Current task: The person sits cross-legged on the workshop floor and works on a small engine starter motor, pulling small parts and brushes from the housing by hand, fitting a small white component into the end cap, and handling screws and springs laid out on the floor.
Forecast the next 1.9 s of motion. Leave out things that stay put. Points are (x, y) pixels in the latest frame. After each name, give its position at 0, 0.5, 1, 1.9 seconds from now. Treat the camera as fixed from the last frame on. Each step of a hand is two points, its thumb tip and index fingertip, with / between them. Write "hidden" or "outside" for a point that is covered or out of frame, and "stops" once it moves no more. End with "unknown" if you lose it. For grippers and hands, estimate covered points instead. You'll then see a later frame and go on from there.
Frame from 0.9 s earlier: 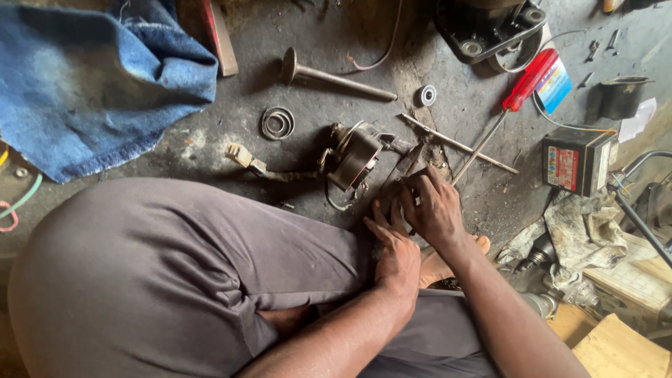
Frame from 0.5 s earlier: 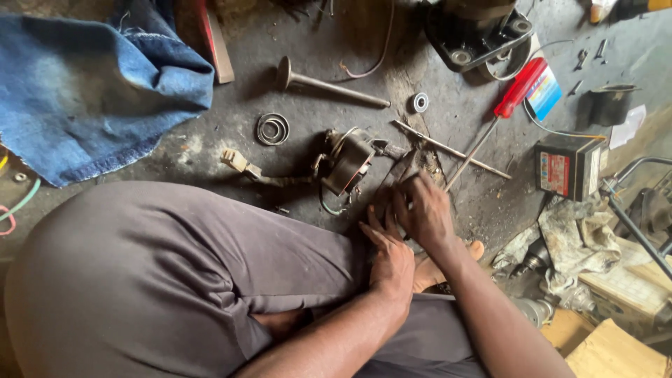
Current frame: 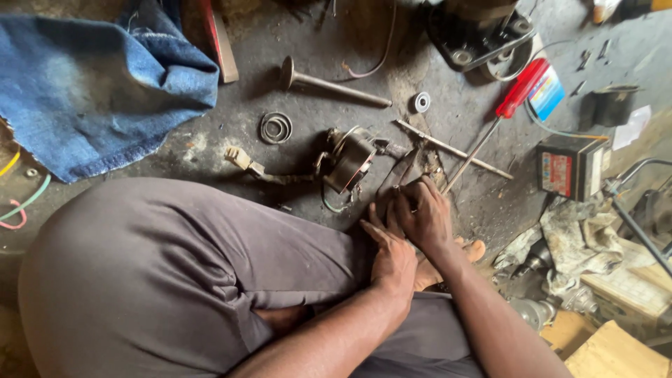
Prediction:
right hand: (376, 163)/(390, 162) (379, 155)/(391, 159) (380, 165)/(389, 162) (383, 182)/(390, 176)

